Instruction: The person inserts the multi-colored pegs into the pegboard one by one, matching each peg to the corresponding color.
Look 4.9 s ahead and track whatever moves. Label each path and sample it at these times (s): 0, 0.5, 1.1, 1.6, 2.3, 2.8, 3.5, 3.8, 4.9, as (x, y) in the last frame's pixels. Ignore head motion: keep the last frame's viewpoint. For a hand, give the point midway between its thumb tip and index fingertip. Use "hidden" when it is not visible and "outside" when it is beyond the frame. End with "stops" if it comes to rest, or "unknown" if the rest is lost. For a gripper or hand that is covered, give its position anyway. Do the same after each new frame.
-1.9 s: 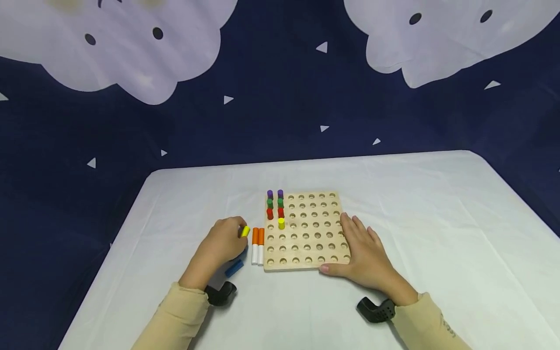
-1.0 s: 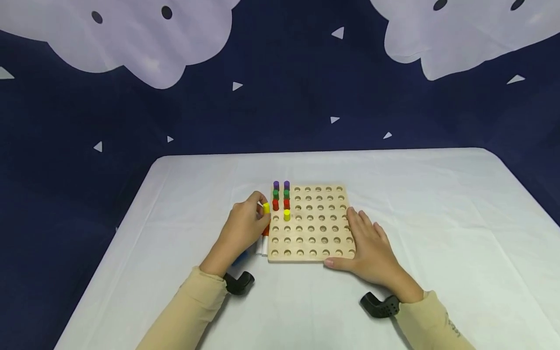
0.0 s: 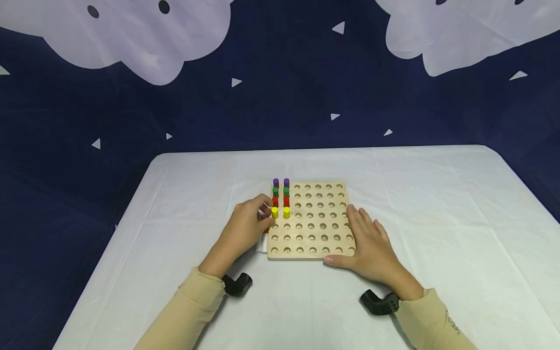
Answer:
orange peg: (259, 224) (259, 224) (260, 219) (260, 218) (270, 218) (284, 220) (288, 220) stops
left hand: (274, 214) (261, 224) (262, 222) (262, 221) (273, 221) (288, 223) (292, 221) (290, 226) (269, 223)

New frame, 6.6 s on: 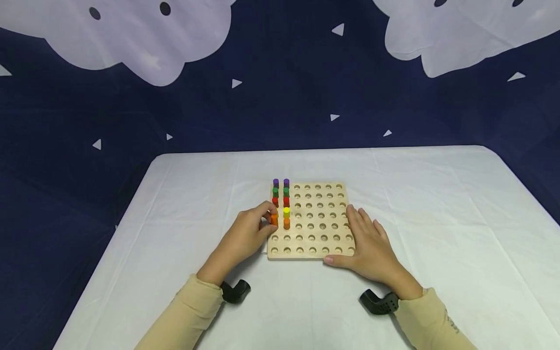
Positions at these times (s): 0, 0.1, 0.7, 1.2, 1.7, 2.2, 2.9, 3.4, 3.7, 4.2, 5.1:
white peg: (257, 241) (257, 241) (257, 241) (256, 233) (256, 230) (271, 228) (284, 229) (287, 230) (287, 231) stops
left hand: (278, 223) (278, 225) (263, 231) (261, 235) (262, 231) (276, 231) (289, 233) (291, 237) (291, 238) (286, 241) (268, 240)

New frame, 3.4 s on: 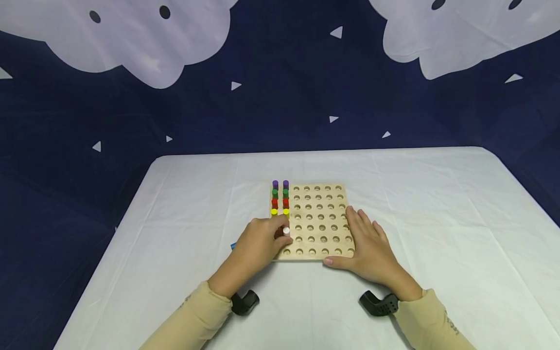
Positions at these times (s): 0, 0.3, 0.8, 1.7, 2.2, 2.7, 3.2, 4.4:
white peg: hidden hidden hidden (264, 240) (263, 233) (274, 231) (273, 237) (274, 237)
blue peg: (234, 246) (234, 246) (234, 246) hidden hidden hidden hidden (246, 237)
left hand: (291, 238) (291, 240) (286, 242) (267, 241) (267, 237) (277, 235) (275, 242) (248, 238)

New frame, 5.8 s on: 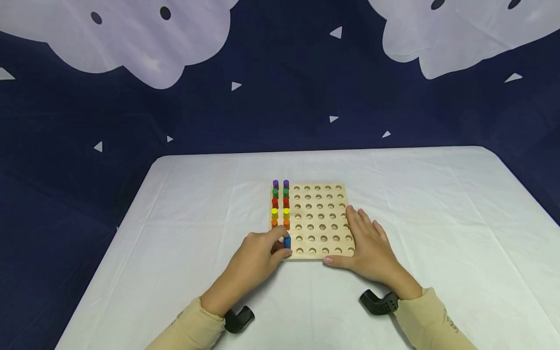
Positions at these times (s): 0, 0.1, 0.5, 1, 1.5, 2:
blue peg: hidden hidden hidden hidden (255, 269) (261, 243)
left hand: (292, 247) (290, 251) (288, 255) (271, 257) (262, 269) (266, 247)

